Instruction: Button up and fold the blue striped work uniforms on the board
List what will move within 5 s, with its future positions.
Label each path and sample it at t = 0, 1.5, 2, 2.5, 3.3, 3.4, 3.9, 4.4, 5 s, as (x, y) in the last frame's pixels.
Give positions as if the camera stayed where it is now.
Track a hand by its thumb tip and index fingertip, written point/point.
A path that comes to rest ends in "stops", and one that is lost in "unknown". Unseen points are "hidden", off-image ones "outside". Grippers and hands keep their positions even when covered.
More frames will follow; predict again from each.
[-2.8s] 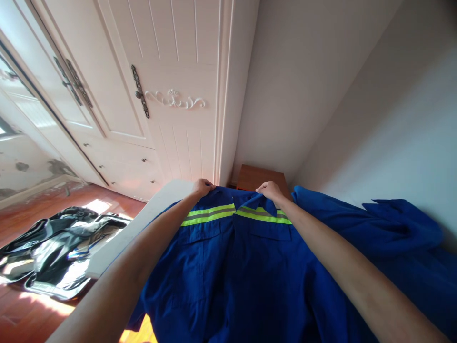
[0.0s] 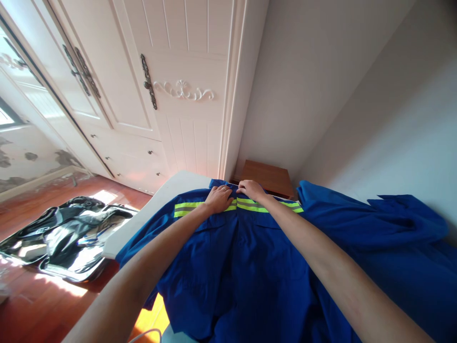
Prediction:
blue work jacket with reflective stripes: (237, 255) (235, 258) (240, 263) (239, 286) (235, 246) (235, 253) (234, 256) (226, 264) (229, 258)
left hand: (233, 199)/(234, 193) (176, 213)/(175, 203) (138, 261)/(117, 263) (136, 204)/(129, 207) (169, 185)/(165, 179) (175, 191)/(174, 182) (155, 296)/(147, 281) (157, 317)/(152, 315) (155, 311)/(152, 314)
right hand: (237, 191)/(238, 191) (322, 214)/(318, 192) (405, 234)/(383, 229) outside/(443, 231) (388, 220)/(363, 205) (356, 234)/(329, 215) (258, 304)/(248, 266) (204, 270)/(203, 240) (159, 263)/(154, 256)

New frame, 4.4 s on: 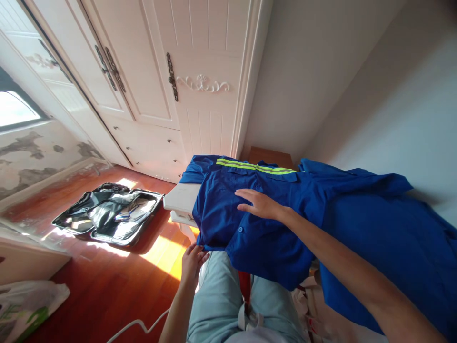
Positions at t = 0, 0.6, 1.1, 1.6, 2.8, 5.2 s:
left hand: (204, 244)/(200, 244) (202, 241)/(200, 244) (183, 244)/(188, 245) (178, 254)/(178, 258) (176, 263)/(174, 266) (233, 243)/(236, 248)
right hand: (238, 207)/(233, 194) (202, 211)/(197, 207) (210, 194)/(207, 197) (209, 190)/(206, 193) (228, 206)/(223, 198) (255, 260)/(258, 264)

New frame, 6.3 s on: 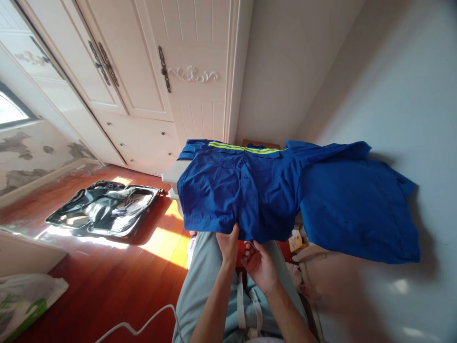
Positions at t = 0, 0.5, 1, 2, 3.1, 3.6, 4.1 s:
left hand: (237, 223)/(231, 221) (228, 233)/(225, 236) (190, 202)/(186, 201) (175, 201)/(181, 210) (208, 169)/(207, 161) (206, 171)/(203, 160) (208, 151)/(207, 151)

